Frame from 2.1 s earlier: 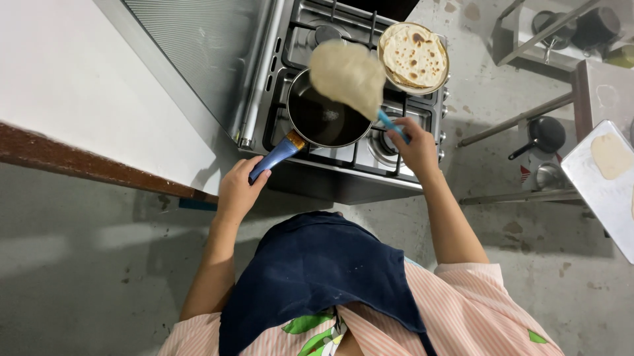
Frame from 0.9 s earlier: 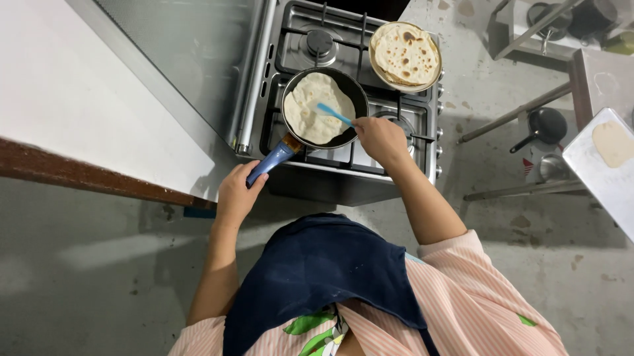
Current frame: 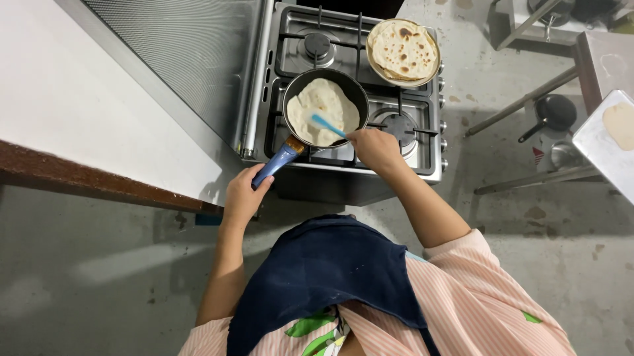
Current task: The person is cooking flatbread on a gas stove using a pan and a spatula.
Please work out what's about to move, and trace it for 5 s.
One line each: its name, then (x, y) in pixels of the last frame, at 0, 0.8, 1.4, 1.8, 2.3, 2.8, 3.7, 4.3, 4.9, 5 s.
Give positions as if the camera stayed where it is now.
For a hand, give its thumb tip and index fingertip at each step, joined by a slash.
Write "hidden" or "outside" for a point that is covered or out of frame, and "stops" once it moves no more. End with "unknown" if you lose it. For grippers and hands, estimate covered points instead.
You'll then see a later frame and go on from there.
light blue spatula: (330, 127) (325, 113) (349, 113) (345, 140) (337, 119) (352, 114) (350, 139) (332, 126) (352, 130) (347, 126)
right hand: (353, 141)/(348, 138) (346, 126)/(340, 122) (369, 125)/(365, 123) (370, 143)/(366, 144) (361, 131)/(357, 126) (372, 129)/(369, 126) (371, 151)/(368, 148) (355, 142)/(351, 136) (375, 142)/(370, 139) (369, 137)/(366, 135)

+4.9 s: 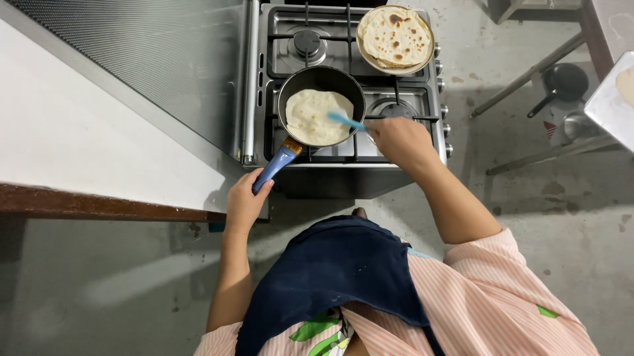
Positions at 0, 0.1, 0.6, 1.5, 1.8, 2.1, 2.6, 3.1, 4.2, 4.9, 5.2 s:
black frying pan with blue handle: (321, 107) (322, 106) (323, 107) (322, 107) (331, 96) (335, 88) (339, 81) (341, 85) (340, 90) stops
light blue spatula: (348, 122) (342, 118) (325, 119) (344, 106) (356, 98) (363, 63) (376, 78) (373, 89) (345, 92) (349, 93) (351, 92)
pale flatbread: (318, 117) (320, 113) (319, 113) (323, 117) (332, 106) (334, 95) (325, 94) (326, 93) (333, 105) stops
left hand: (271, 180)/(264, 169) (272, 180)/(264, 169) (272, 180)/(264, 168) (268, 181)/(258, 170) (273, 167)/(261, 156) (275, 162)/(266, 154) (276, 165)/(267, 158) (280, 164)/(271, 157) (280, 166)/(272, 158) stops
right hand: (372, 132)/(367, 129) (366, 127)/(362, 125) (349, 134)/(344, 130) (365, 116)/(360, 113) (382, 101)/(373, 103) (391, 58)/(391, 60) (402, 65)/(402, 64) (384, 90)/(389, 88) (372, 99)/(367, 98) (374, 95)/(370, 97) (377, 92)/(371, 95)

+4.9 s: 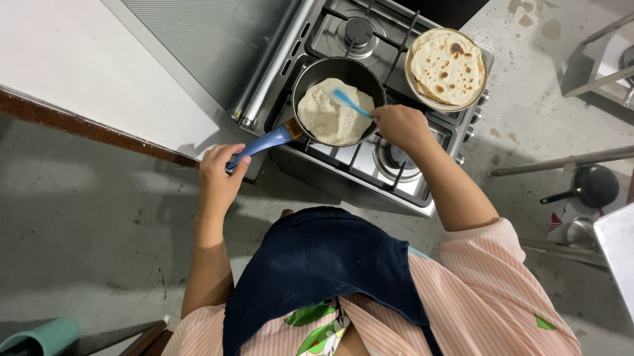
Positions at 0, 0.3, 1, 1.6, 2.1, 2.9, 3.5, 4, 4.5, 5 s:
black frying pan with blue handle: (339, 101) (338, 102) (340, 102) (340, 104) (330, 104) (306, 101) (277, 100) (269, 105) (296, 111) (368, 107)
light blue spatula: (353, 105) (355, 105) (344, 108) (346, 110) (339, 122) (356, 112) (352, 143) (337, 128) (353, 99) (357, 109)
pale flatbread: (335, 112) (336, 112) (338, 110) (337, 104) (336, 107) (322, 102) (320, 107) (315, 102) (322, 104) (326, 100)
left hand: (248, 158)/(243, 146) (248, 159)/(242, 147) (247, 158)/(241, 148) (246, 158)/(241, 146) (240, 156)/(236, 145) (231, 150)/(228, 138) (229, 153)/(226, 141) (230, 153)/(228, 141) (234, 153)/(231, 142) (234, 148)/(229, 137)
right hand: (376, 118)/(373, 117) (380, 117)/(374, 116) (369, 120)/(363, 115) (370, 125)/(363, 119) (363, 139)/(358, 133) (375, 134)/(371, 128) (368, 167)/(366, 160) (357, 150)/(356, 140) (370, 127)/(369, 120) (371, 132)/(373, 134)

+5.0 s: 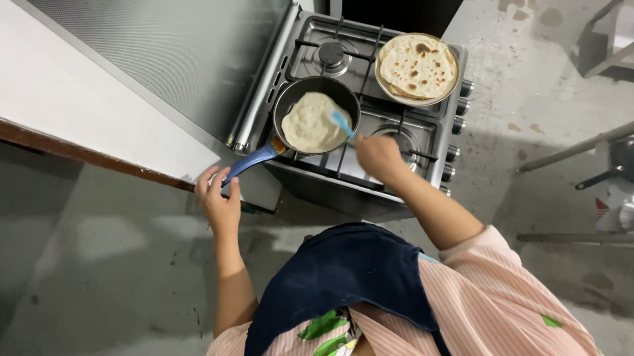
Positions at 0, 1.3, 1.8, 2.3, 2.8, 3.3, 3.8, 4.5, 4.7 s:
black frying pan with blue handle: (316, 116) (204, 145) (204, 145) (204, 145) (204, 145) (204, 145) (204, 145) (199, 127) (201, 128)
light blue spatula: (345, 126) (339, 111) (326, 102) (313, 82) (324, 89) (326, 95) (332, 97) (326, 120) (326, 122)
pale flatbread: (315, 123) (308, 109) (293, 101) (291, 98) (297, 97) (305, 101) (323, 107) (319, 121) (317, 123)
left hand: (235, 179)/(229, 170) (251, 168)/(243, 161) (247, 170)/(240, 165) (252, 169)/(246, 164) (257, 170)/(251, 165) (254, 173)/(248, 168) (249, 175)/(244, 169) (244, 178)/(242, 170) (245, 180)/(244, 171)
right hand: (362, 144)/(365, 146) (362, 116)/(362, 118) (347, 98)/(349, 101) (333, 82)/(331, 83) (347, 101)/(350, 103) (351, 106)/(347, 103) (356, 104)/(352, 103) (343, 136)/(341, 132) (343, 136)/(343, 129)

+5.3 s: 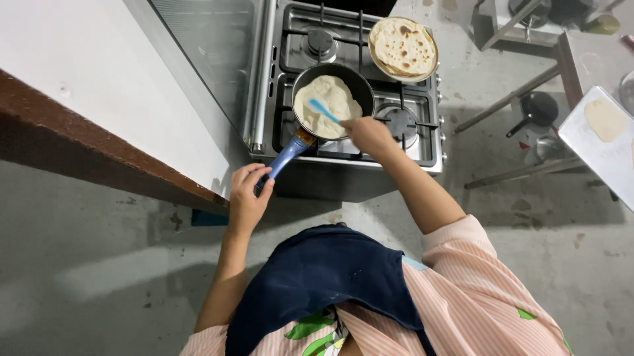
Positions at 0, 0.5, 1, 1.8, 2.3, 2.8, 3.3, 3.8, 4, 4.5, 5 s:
black frying pan with blue handle: (333, 102) (343, 97) (342, 96) (342, 94) (339, 91) (340, 91) (335, 94) (331, 95) (330, 96) (331, 97) (335, 95)
light blue spatula: (326, 113) (339, 111) (345, 126) (331, 121) (327, 120) (339, 120) (336, 113) (336, 105) (338, 132) (331, 114) (356, 99)
pale flatbread: (326, 107) (324, 110) (318, 109) (308, 110) (305, 102) (308, 106) (307, 109) (305, 107) (305, 113) (310, 113) (313, 109)
left hand: (272, 181)/(269, 170) (265, 181)/(259, 168) (251, 180)/(245, 167) (244, 181)/(238, 170) (245, 182)/(239, 169) (248, 182)/(243, 170) (249, 178)/(240, 165) stops
right hand: (347, 129)/(340, 124) (362, 123)/(357, 125) (367, 129)/(363, 132) (352, 125)/(346, 124) (350, 131)/(346, 131) (358, 134)/(354, 126) (355, 128)/(351, 121) (357, 121)/(358, 125) (367, 141)/(368, 145) (358, 130)/(356, 132) (383, 109)/(380, 113)

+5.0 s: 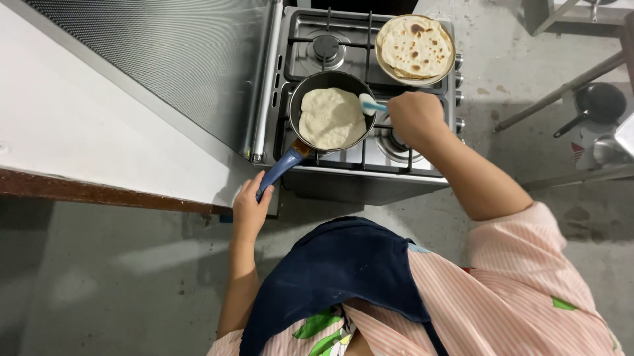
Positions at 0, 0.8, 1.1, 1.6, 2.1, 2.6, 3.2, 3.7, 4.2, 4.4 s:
light blue spatula: (374, 106) (367, 116) (389, 107) (370, 108) (337, 126) (343, 104) (341, 108) (341, 109) (341, 109) (350, 109)
pale flatbread: (331, 118) (324, 116) (343, 92) (329, 120) stops
right hand: (403, 115)/(400, 119) (376, 119)/(384, 112) (394, 118)/(402, 114) (397, 126)/(400, 108) (363, 137)/(356, 133) (366, 117)/(359, 112) (364, 120)/(360, 119) (364, 121)/(359, 120) (365, 121)/(360, 119) (373, 119)/(368, 117)

